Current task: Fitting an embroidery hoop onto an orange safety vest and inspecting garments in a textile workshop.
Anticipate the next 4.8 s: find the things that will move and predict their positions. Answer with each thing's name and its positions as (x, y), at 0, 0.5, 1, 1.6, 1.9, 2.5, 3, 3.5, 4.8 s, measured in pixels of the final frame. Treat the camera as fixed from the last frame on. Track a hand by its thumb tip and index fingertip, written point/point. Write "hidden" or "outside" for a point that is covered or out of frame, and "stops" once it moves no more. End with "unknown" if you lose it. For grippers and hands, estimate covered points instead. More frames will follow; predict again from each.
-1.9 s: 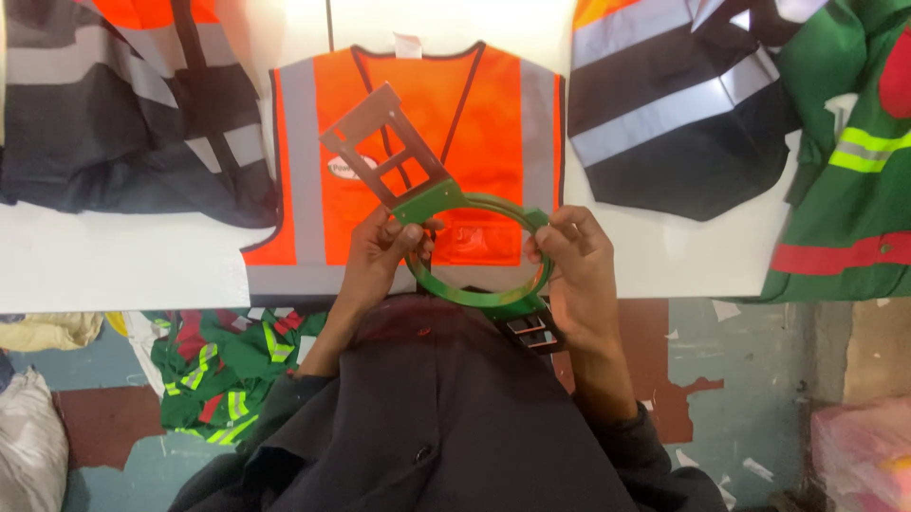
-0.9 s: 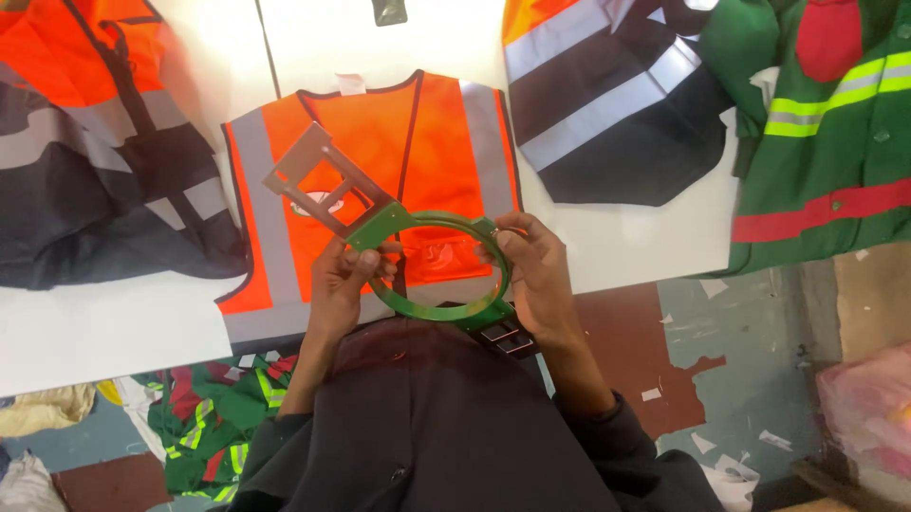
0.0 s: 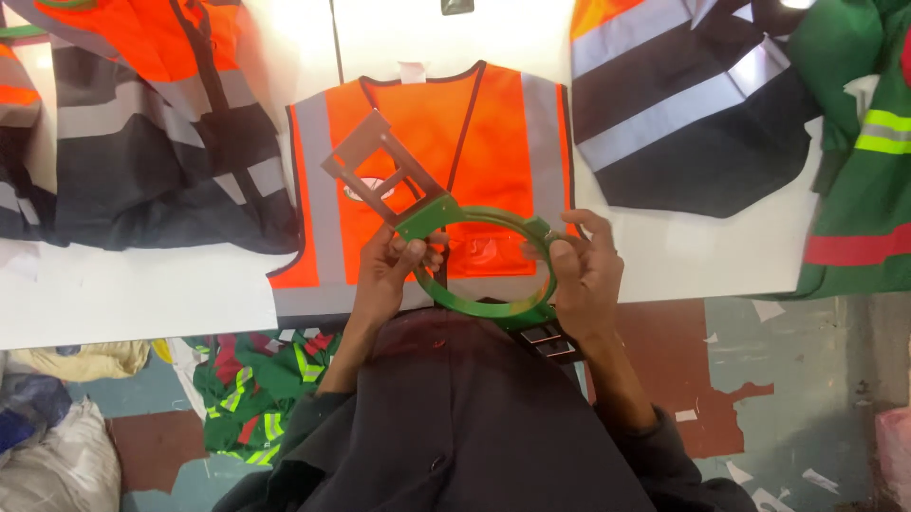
left hand: (420, 239)/(426, 216) (418, 238)/(424, 216) (419, 238)/(424, 211) (419, 236)/(420, 203) (419, 239)/(413, 200) (406, 239)/(398, 201) (402, 267)/(422, 244) (402, 266)/(423, 261) (418, 264)/(440, 259)
right hand: (562, 239)/(554, 221) (554, 233)/(550, 224) (557, 230)/(553, 221) (554, 225)/(544, 223) (558, 232)/(556, 216) (540, 217)/(537, 217) (554, 236)/(537, 225) stops

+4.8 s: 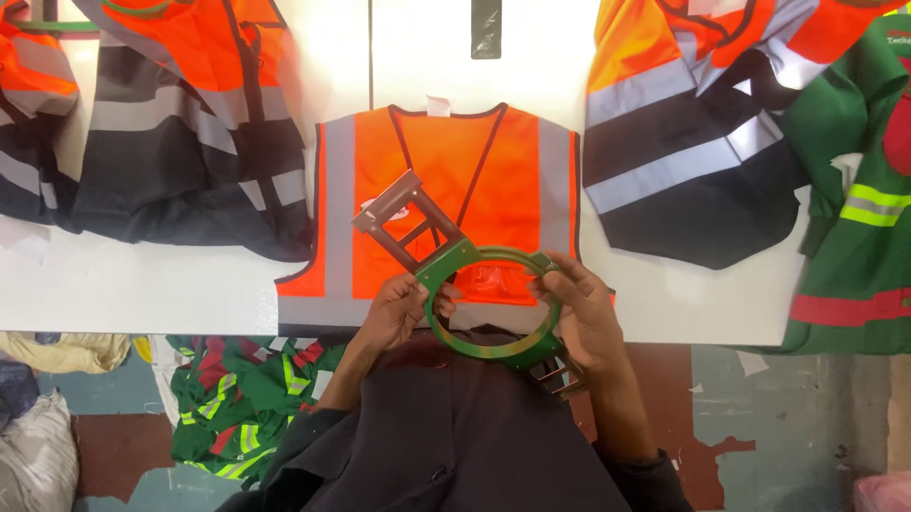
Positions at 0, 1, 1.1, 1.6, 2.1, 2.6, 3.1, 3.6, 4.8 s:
green embroidery hoop with metal brackets: (481, 294) (484, 293) (485, 290) (481, 286) (522, 266) (715, 206) (697, 196) stops
thin green hoop ring: (492, 303) (495, 301) (495, 298) (488, 296) (443, 245) (413, 178) (403, 182) (455, 187) hidden
orange safety vest with oval logo: (446, 223) (446, 223) (446, 223) (446, 223) (446, 223) (446, 223) (449, 230) (440, 217) (433, 209)
left hand: (423, 286)/(445, 283) (428, 284)/(451, 280) (428, 282)/(451, 284) (425, 278)/(449, 273) (413, 245)/(423, 223) (372, 203)/(381, 191) (372, 221)/(370, 215) (430, 238)/(419, 229) (456, 215)/(454, 183)
right hand: (555, 276)/(541, 257) (556, 263)/(540, 261) (557, 260)/(540, 259) (520, 278)/(554, 244) (593, 247)/(594, 218) (766, 209)/(768, 185) (439, 246)/(464, 246) (453, 235)/(459, 235) (493, 265)/(549, 197)

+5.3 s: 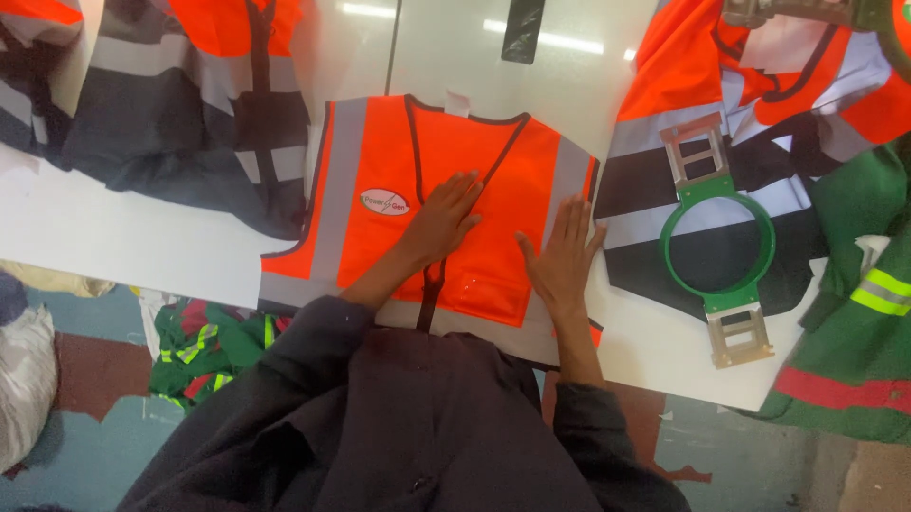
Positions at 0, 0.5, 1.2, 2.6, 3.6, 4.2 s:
left hand: (477, 217)/(476, 183) (460, 209)/(466, 198) (445, 231)/(441, 222) (460, 277)/(458, 234) (469, 277)/(451, 219) (478, 297)/(445, 238)
right hand: (516, 235)/(569, 198) (538, 180)/(554, 147) (542, 179)/(558, 147) (493, 289)/(561, 234) (487, 289)/(557, 226) (491, 304)/(562, 245)

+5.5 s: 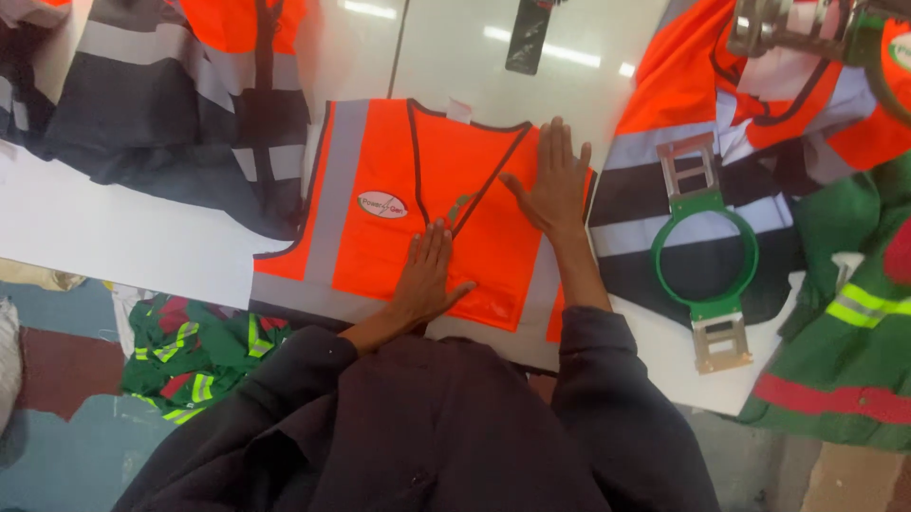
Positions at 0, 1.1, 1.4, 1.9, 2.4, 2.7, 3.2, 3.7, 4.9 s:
left hand: (472, 285)/(445, 231) (473, 282)/(449, 223) (478, 281)/(460, 222) (504, 244)/(487, 189) (488, 270)/(483, 205) (477, 280)/(466, 214) (476, 275)/(457, 208) (475, 271)/(454, 208) (460, 286)/(446, 235)
right hand: (499, 176)/(549, 126) (505, 263)/(560, 237) (505, 261)/(563, 234) (520, 229)/(564, 196) (492, 273)/(551, 224) (484, 282)/(545, 232) (483, 280)/(543, 232) (486, 277)/(547, 234) (547, 182)/(589, 146)

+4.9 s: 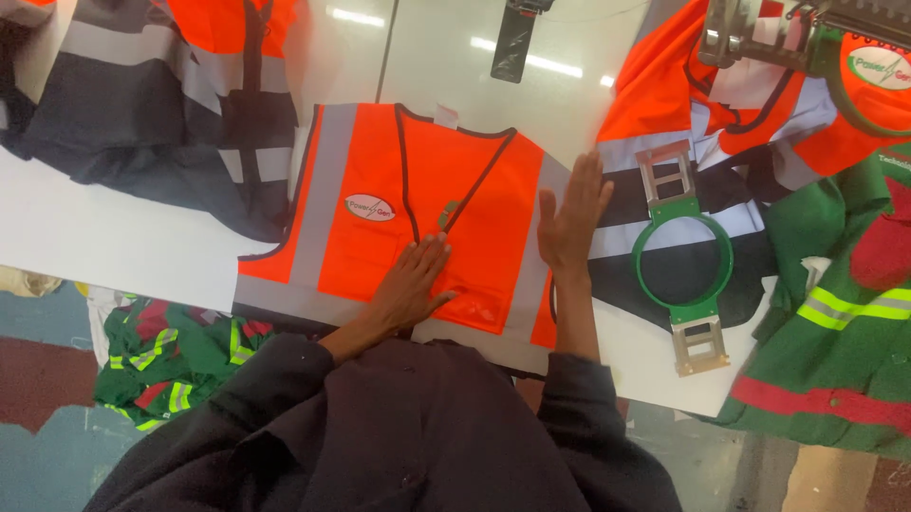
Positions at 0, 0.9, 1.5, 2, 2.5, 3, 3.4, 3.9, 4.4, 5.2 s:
green embroidery hoop with metal brackets: (682, 260) (652, 265) (511, 263) (509, 261) (509, 258) (507, 260) (490, 273) stops
orange safety vest with oval logo: (421, 232) (421, 232) (421, 232) (421, 232) (421, 232) (421, 232) (431, 259) (426, 255) (426, 247) (428, 255)
left hand: (456, 292)/(442, 241) (432, 232)/(413, 195) (398, 219)/(397, 201) (400, 218)/(404, 201) (400, 216)/(402, 200) (395, 222)/(398, 207) (359, 307)/(340, 264) (342, 341)/(316, 287) (345, 338)/(324, 293) (336, 327)/(328, 287)
right hand: (542, 190)/(582, 155) (691, 287)/(697, 282) (547, 245)/(552, 235) (549, 246)/(550, 231) (550, 245)/(549, 229) (552, 246)/(551, 231) (502, 339)/(535, 308) (502, 369)/(519, 335) (501, 367)/(517, 341) (512, 375)/(527, 348)

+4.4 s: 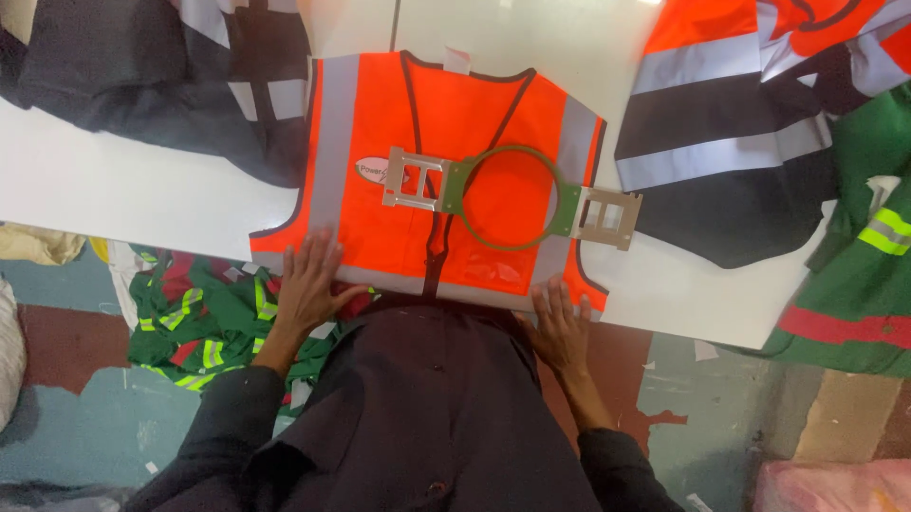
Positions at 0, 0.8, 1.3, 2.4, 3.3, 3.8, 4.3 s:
green embroidery hoop with metal brackets: (510, 198) (510, 198) (507, 222) (506, 209) (504, 215) stops
orange safety vest with oval logo: (441, 185) (443, 195) (444, 204) stops
left hand: (360, 289)/(337, 241) (351, 275)/(340, 233) (394, 179)/(379, 162) (481, 175)/(485, 164) (503, 153)/(500, 138) (496, 161)/(492, 155) (343, 182)/(336, 162)
right hand: (520, 314)/(537, 286) (533, 321)/(548, 293) (561, 224)/(573, 200) (554, 209)/(550, 183) stops

